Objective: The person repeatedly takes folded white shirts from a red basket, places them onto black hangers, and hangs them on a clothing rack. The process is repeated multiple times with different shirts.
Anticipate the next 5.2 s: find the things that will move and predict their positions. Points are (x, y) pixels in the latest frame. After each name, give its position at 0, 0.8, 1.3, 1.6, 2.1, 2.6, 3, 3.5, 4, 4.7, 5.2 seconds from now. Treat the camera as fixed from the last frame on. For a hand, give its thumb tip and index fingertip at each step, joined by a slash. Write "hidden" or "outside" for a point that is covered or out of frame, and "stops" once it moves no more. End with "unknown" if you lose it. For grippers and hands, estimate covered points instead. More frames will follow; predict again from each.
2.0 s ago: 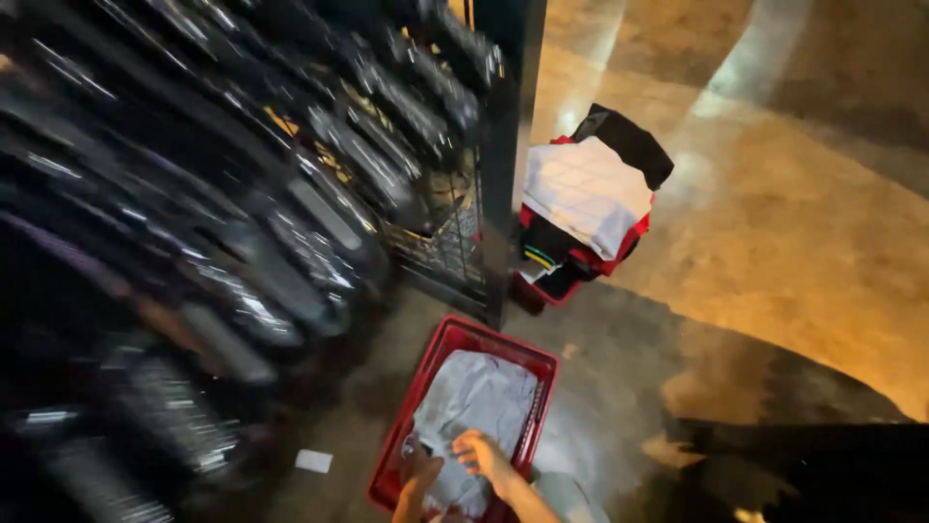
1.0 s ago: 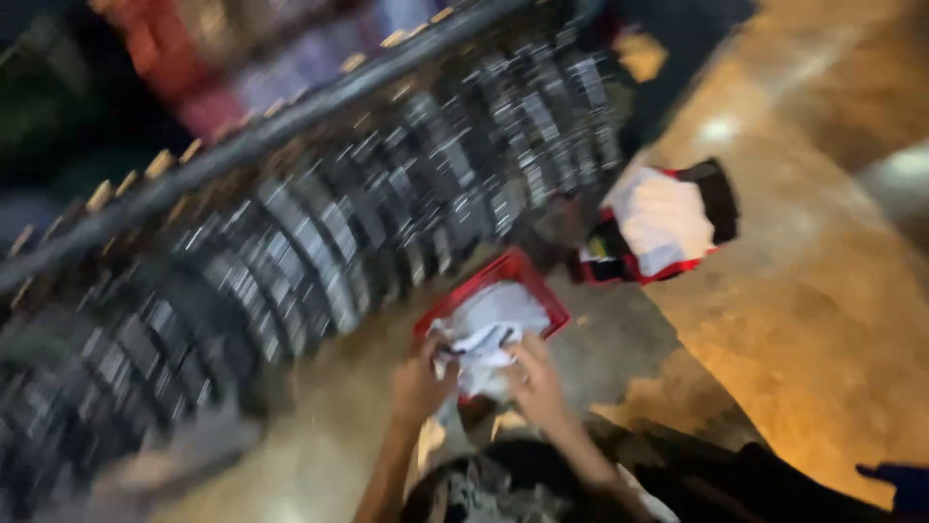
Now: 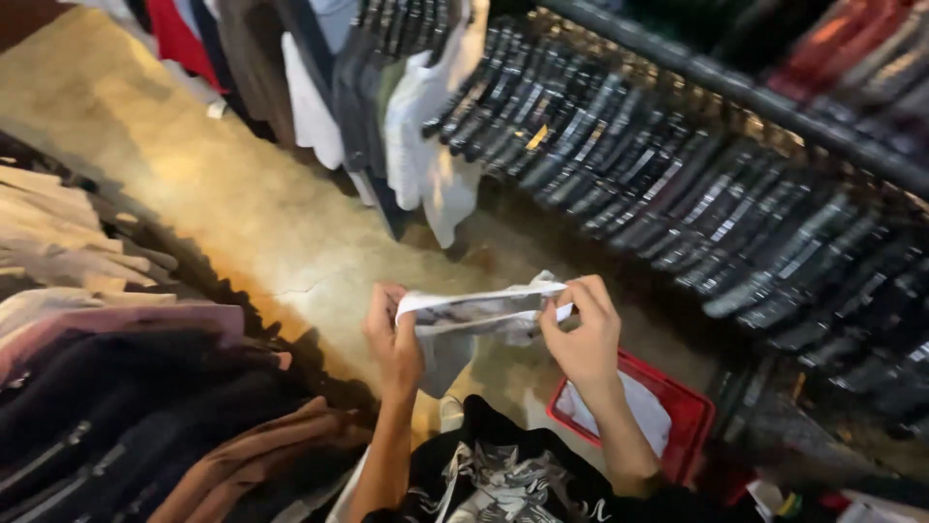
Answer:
white striped shirt: (472, 320) (313, 255) (314, 146) (288, 92) (263, 84) (218, 90) (193, 79) (166, 78) (230, 174) (232, 132) (238, 101)
black plastic hanger: hidden hidden (421, 26) outside (438, 164) (344, 92) (301, 86) (220, 28) (158, 47) outside outside
left hand: (413, 301)/(408, 297) (322, 237)/(321, 241) (318, 161)/(315, 162) (298, 111)/(290, 102) (281, 92)/(285, 85) (277, 99)/(285, 91) (283, 85)/(279, 94) (265, 115)/(259, 96) (202, 153)/(185, 131) (236, 159)/(236, 127) (223, 130)/(223, 100)
right hand: (548, 303)/(564, 307) (444, 120)/(457, 93) (468, 117)/(480, 108) (496, 140)/(502, 116) (555, 304)/(547, 295) (479, 266)/(472, 247) (455, 250)/(447, 231) (394, 240)/(382, 219) (405, 150)/(395, 150) (391, 116)/(393, 121) (359, 169)/(337, 148)

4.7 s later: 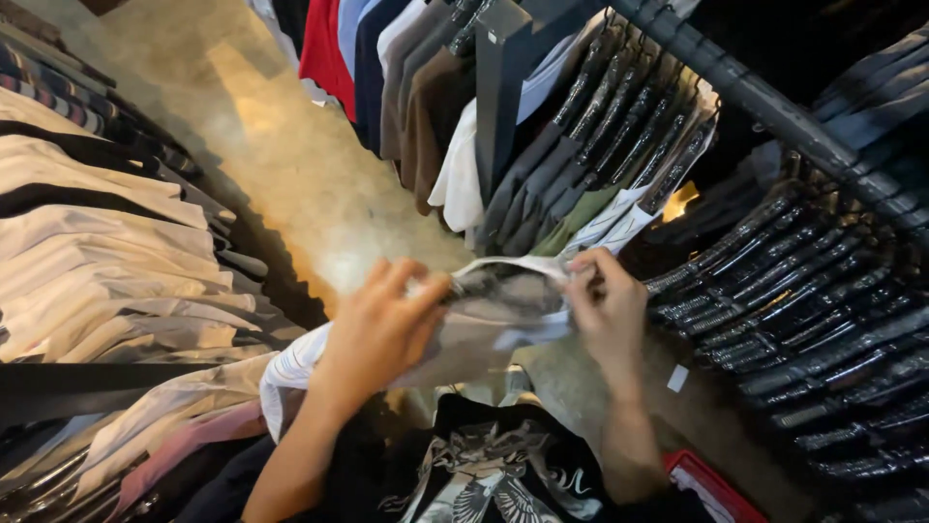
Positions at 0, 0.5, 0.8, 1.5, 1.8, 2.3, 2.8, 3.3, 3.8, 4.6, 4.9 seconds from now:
white striped shirt: (472, 337) (533, 364) (590, 448) (702, 450) (672, 357) (613, 283) (607, 216) (619, 222) (636, 220) (652, 200) (645, 215)
black plastic hanger: (501, 291) (483, 327) (622, 410) (917, 522) outside (805, 126) (760, 51) (760, 51) (760, 51) (760, 51) hidden
black plastic hanger: hidden hidden hidden hidden hidden hidden hidden hidden hidden (729, 304) (630, 453)
left hand: (437, 319)/(447, 286) (452, 319)/(459, 281) (541, 386)/(571, 345) (625, 256)/(641, 239) (595, 259)/(618, 243) (602, 280)/(609, 254) (549, 246)/(552, 229) (611, 250)/(612, 230) (631, 255)/(626, 239) (611, 247)/(625, 227) (662, 332)/(720, 303)
right hand: (599, 271)/(597, 273) (574, 360)/(549, 323) (604, 443)/(590, 374) outside/(800, 507) (695, 346)/(739, 331) (675, 217)/(710, 218) (691, 241)/(722, 231) (681, 245)/(724, 241) (676, 244)/(744, 247) (673, 320)/(714, 333) (606, 475)/(651, 481)

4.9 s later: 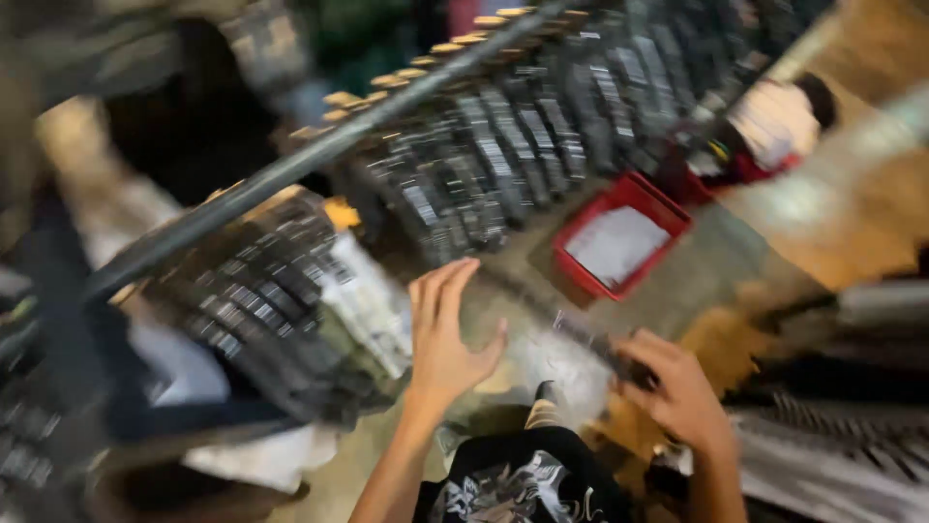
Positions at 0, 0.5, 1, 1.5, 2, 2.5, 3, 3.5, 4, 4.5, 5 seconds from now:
white striped shirt: (615, 244) (615, 244) (615, 244) (615, 244) (615, 244) (616, 228) (625, 237) (587, 256) (582, 336) outside (662, 295)
black plastic hanger: (595, 341) (608, 380) (559, 306) (548, 295) (573, 272) (606, 242) (575, 200) (453, 224) (325, 517) outside (652, 332)
left hand: (491, 313)/(469, 265) (595, 386)/(606, 364) (566, 330)/(545, 314) (555, 307)/(535, 283) unknown
right hand: (615, 368)/(619, 329) (652, 412)/(642, 383) (602, 351)/(618, 337) (576, 311)/(573, 313) (590, 279)/(580, 281) (606, 261)/(599, 256) (636, 231)/(644, 181) (611, 283)/(564, 250) (659, 243)/(634, 239) (526, 362)/(501, 381) (522, 402)/(502, 409)

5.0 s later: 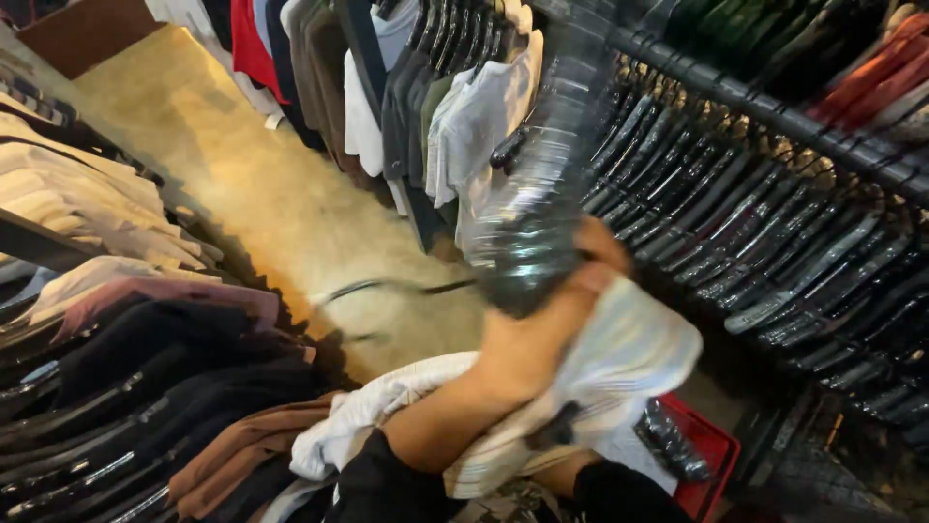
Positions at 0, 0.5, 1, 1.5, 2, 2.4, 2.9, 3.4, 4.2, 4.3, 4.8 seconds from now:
white striped shirt: (581, 385) (614, 425) (587, 337) (515, 321) (439, 328) (458, 330) (443, 269) (391, 211) (388, 181) (383, 176) (370, 151)
black plastic hanger: (530, 232) (497, 275) (503, 280) (400, 254) (340, 269) (266, 285) (371, 219) (342, 158) (329, 193) (319, 207) (333, 213)
left hand: (594, 297)/(594, 280) (552, 339)/(564, 309) (515, 323)/(515, 293) (436, 305)/(426, 240) (367, 325)/(369, 266) (302, 291)/(288, 241) (387, 249)/(380, 226) (361, 175)/(346, 153) (312, 227)/(307, 204) (300, 244)/(297, 226) (341, 213)/(339, 201)
right hand: (465, 354)/(456, 345) (543, 431)/(530, 413) (586, 416)/(571, 394) (568, 397)/(557, 376) (515, 353)/(492, 292) (523, 271)/(530, 253) (440, 197)/(445, 196) (366, 151)/(371, 136) (376, 108)/(376, 108) (375, 96)/(379, 93) (328, 156)/(336, 146)

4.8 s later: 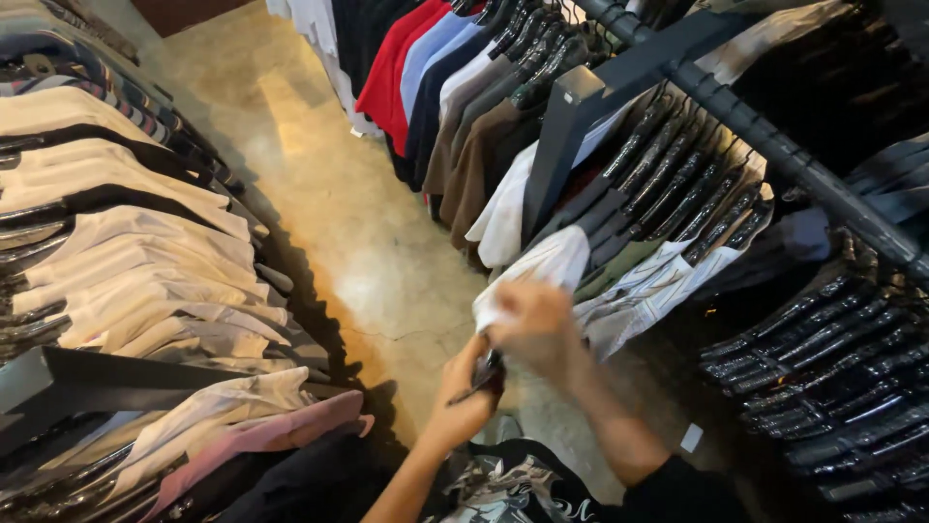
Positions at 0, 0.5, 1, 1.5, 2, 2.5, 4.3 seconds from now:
white striped shirt: (534, 283) (553, 323) (568, 337) (548, 345) (548, 353) (649, 480) hidden
black plastic hanger: (486, 370) (476, 374) (560, 253) (555, 272) (552, 320) (569, 404) hidden
left hand: (496, 374)/(494, 355) (484, 388)/(491, 357) (425, 350)/(412, 324) (392, 347)/(397, 332) (465, 357)/(471, 322) (496, 381)/(534, 350) (690, 293)/(677, 273)
right hand: (504, 312)/(515, 300) (526, 359)/(511, 323) (632, 254)/(640, 236) (625, 263)/(633, 260) (622, 329)/(633, 297) outside unknown

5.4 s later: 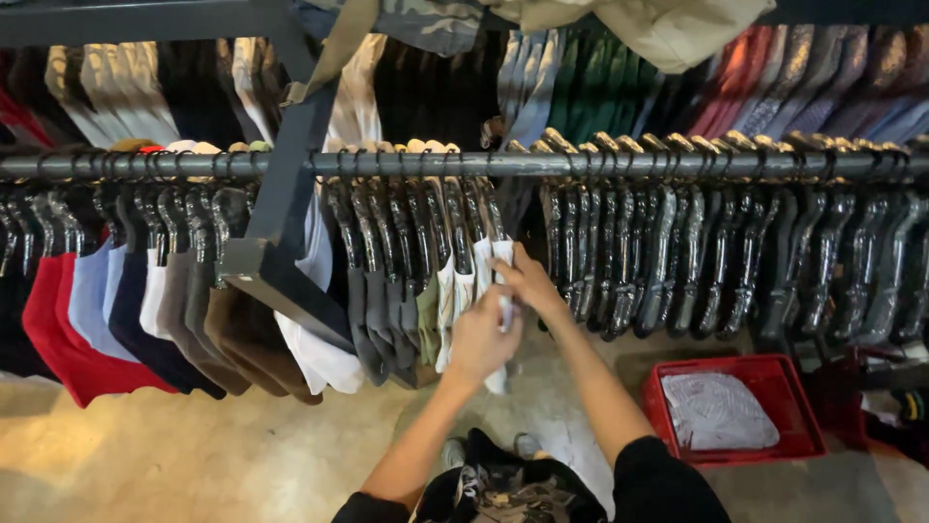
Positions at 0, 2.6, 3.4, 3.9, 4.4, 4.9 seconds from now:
white striped shirt: (501, 298) hidden hidden hidden (491, 211) (491, 211)
white striped shirt: (718, 411) (718, 411) (695, 390) (686, 382) (774, 383) (750, 355)
right hand: (502, 262)/(506, 254) (626, 395)/(634, 393) unknown

